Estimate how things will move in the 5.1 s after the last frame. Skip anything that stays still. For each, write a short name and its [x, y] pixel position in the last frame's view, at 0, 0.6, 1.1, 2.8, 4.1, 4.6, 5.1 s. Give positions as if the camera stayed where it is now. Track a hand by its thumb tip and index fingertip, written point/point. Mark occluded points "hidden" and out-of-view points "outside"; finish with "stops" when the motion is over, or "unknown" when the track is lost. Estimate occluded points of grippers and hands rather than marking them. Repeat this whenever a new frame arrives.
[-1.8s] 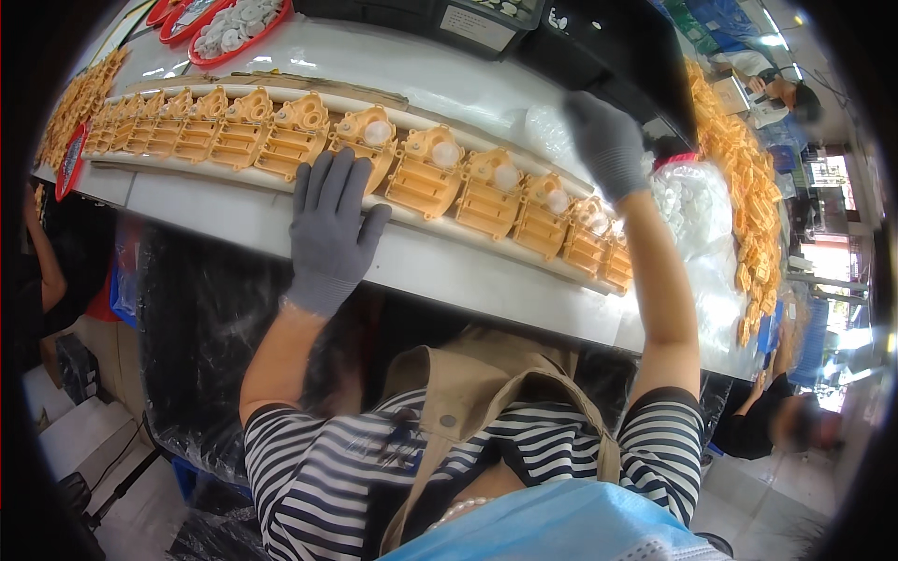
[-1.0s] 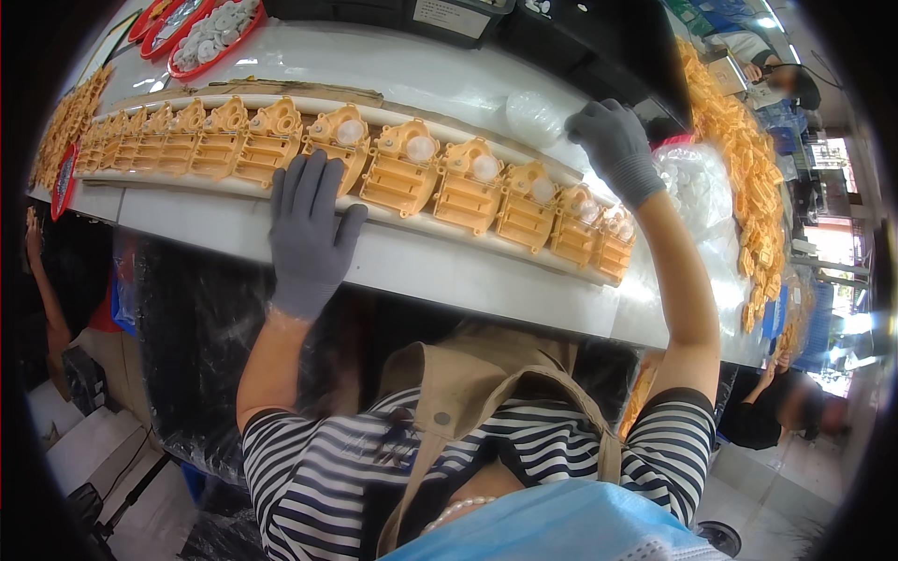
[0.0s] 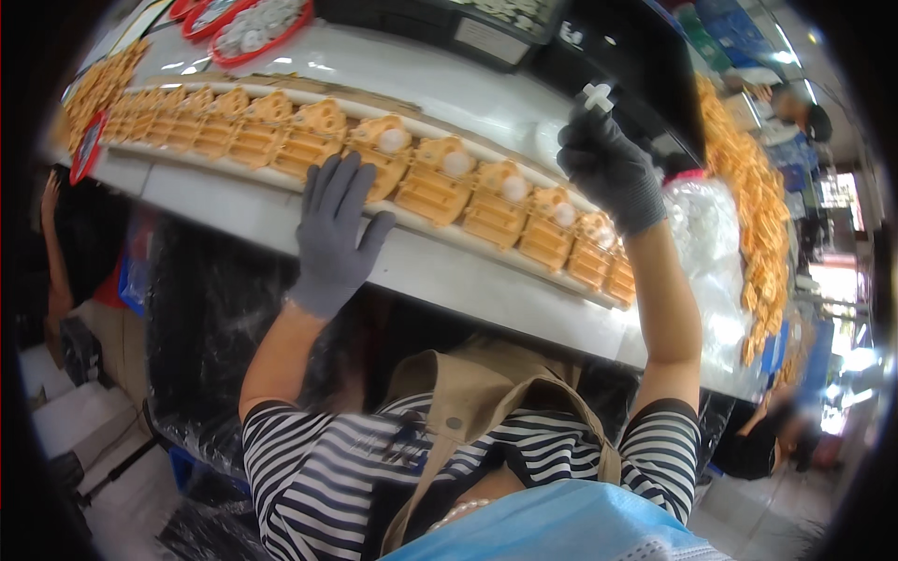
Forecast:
white plastic gear: [598, 98] [446, 101] [333, 127] stops
left hand: [385, 210]/[368, 164] [338, 181]/[313, 145] [328, 182]/[310, 146] [333, 178]/[318, 142] [287, 161]/[273, 133] [289, 160]/[275, 132] unknown
right hand: [605, 113]/[585, 107] [350, 114]/[347, 108] [424, 110]/[426, 103] [587, 143]/[584, 136] [312, 108]/[304, 103] [308, 104]/[310, 99] [294, 98]/[291, 82]

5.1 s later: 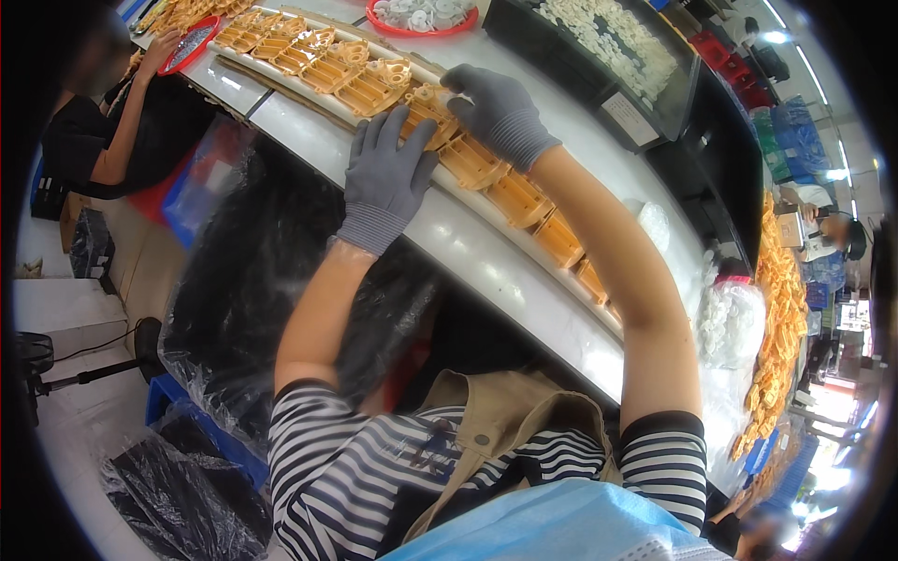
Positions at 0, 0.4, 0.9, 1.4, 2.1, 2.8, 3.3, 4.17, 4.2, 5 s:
right hand: [453, 96]/[454, 80] [452, 92]/[443, 76] [447, 95]/[436, 78] [446, 90]/[435, 76] [486, 94]/[484, 74] [705, 284]/[712, 286] [701, 314]/[720, 306] [686, 277]/[688, 261] [682, 275]/[683, 261] [680, 231]/[678, 218]

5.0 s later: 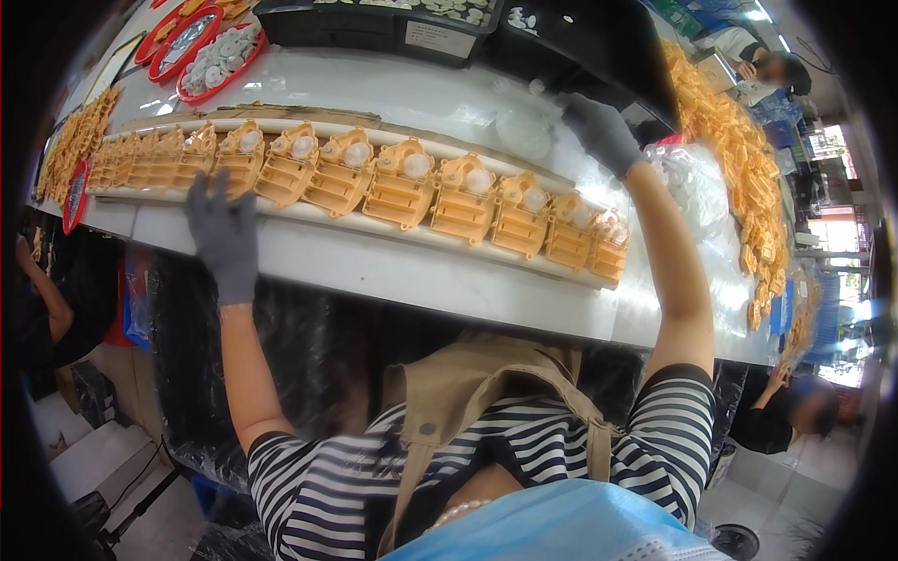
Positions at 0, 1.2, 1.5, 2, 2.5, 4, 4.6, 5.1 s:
white plastic gear: hidden hidden [560, 144] [559, 147] hidden [338, 74] [251, 113] [209, 138]
right hand: [570, 120]/[562, 108] [573, 129]/[558, 119] [575, 143]/[563, 132] [567, 145]/[565, 140] [564, 119]/[563, 119] [362, 73]/[346, 77] [226, 124]/[226, 121] [239, 121]/[231, 123]

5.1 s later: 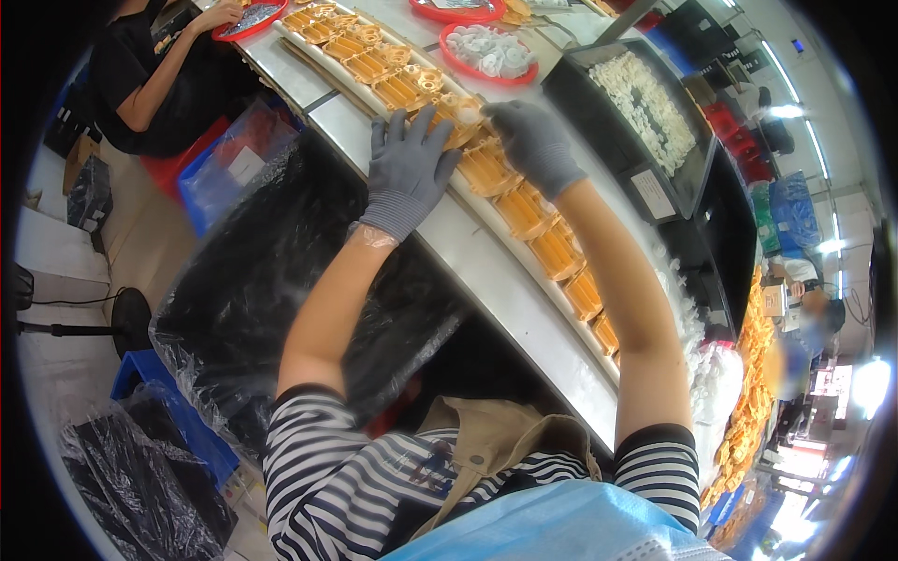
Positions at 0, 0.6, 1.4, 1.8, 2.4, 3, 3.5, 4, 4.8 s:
white plastic gear: hidden hidden hidden hidden [666, 296] [711, 287] [644, 168] hidden hidden
left hand: [456, 153]/[448, 124] [419, 112]/[408, 82] [416, 112]/[410, 91] [413, 112]/[409, 93] [413, 113]/[410, 91] [416, 114]/[413, 92] [440, 116]/[416, 86] [449, 122]/[416, 90] [431, 122]/[408, 90]
right hand: [503, 127]/[492, 119] [710, 310]/[709, 303] [681, 311]/[679, 303] [679, 302]/[674, 295] [667, 299]/[669, 290] [707, 294]/[702, 284] [655, 188]/[640, 170] [448, 76]/[448, 70] [535, 98]/[526, 89]

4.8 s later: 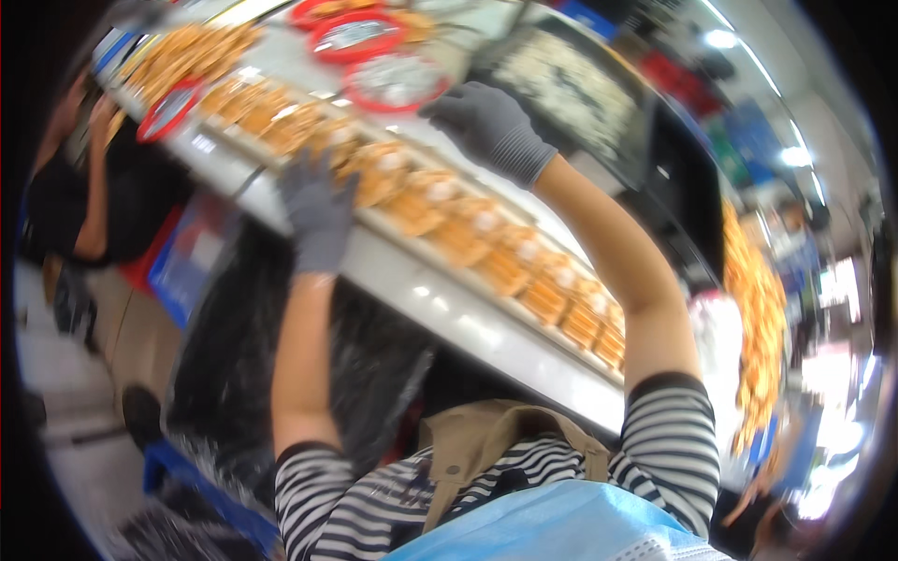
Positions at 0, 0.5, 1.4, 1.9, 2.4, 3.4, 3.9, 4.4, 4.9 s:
handful of white plastic gears: hidden [629, 179] hidden hidden [671, 192] [570, 205] [457, 192] [325, 190] [302, 178]
left hand: [357, 171]/[327, 146] [323, 175]/[305, 155] unknown
right hand: [445, 120]/[435, 113] [667, 179]/[663, 176] [631, 208]/[614, 193] [635, 208]/[617, 188] [676, 189]/[664, 179] [612, 194]/[593, 169] [516, 213]/[519, 192] [403, 118]/[394, 100] [363, 110]/[340, 99]

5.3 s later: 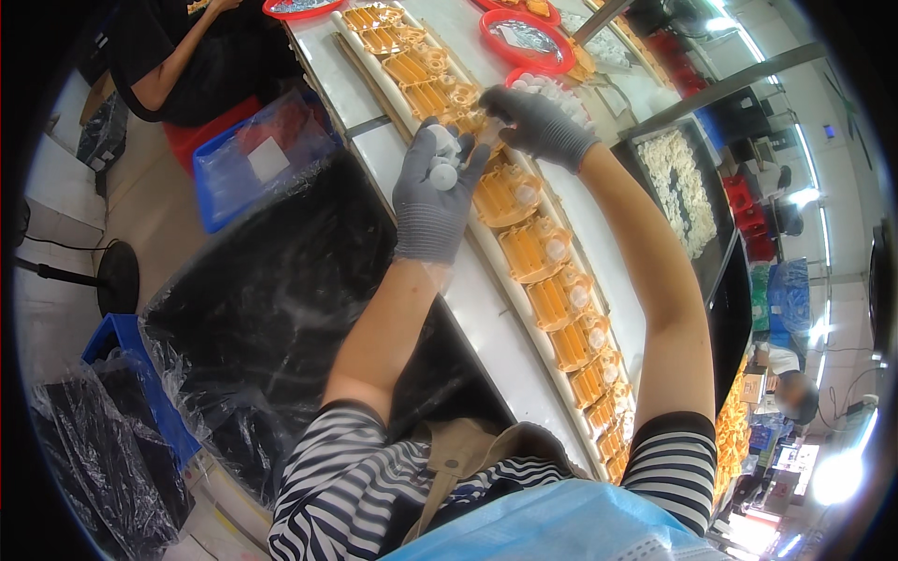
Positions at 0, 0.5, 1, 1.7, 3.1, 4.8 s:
handful of white plastic gears: [443, 158] [447, 159] [514, 203] [483, 222] [530, 257] [523, 281]
white plastic gear: hidden hidden hidden [552, 169] [500, 141] [500, 141]
left hand: [423, 132]/[435, 121] [429, 132]/[444, 124] [489, 161]/[522, 156] [447, 184]/[485, 177] [505, 213]/[546, 212] [510, 245]/[531, 241]
right hand: [506, 126]/[487, 102] [505, 127]/[483, 95] [523, 185]/[517, 161] [550, 178]/[546, 164] [559, 264]/[546, 232] [571, 239]/[559, 219]

